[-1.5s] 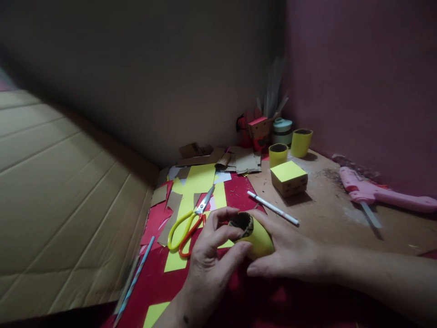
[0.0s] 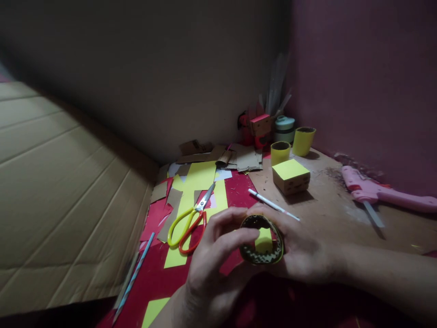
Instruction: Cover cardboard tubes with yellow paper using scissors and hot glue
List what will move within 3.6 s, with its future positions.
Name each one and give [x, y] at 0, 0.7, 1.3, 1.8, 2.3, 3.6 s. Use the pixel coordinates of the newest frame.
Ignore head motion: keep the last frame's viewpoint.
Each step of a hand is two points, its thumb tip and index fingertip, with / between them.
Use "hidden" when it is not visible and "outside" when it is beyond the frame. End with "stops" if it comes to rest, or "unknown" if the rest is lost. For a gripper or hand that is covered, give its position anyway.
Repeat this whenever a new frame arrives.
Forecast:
yellow paper-covered cardboard tube: [261, 240] [241, 207] [240, 212] [239, 214] [244, 207] [257, 278]
left hand: [256, 262]/[259, 238] [240, 230]/[239, 217] [232, 222]/[238, 224] [227, 214]/[237, 228] [239, 228]/[236, 211] [260, 275]/[244, 266]
right hand: [256, 266]/[243, 230] [256, 214]/[252, 214] [254, 222]/[243, 212] [250, 228]/[241, 216] [256, 208]/[257, 210] [259, 250]/[262, 259]

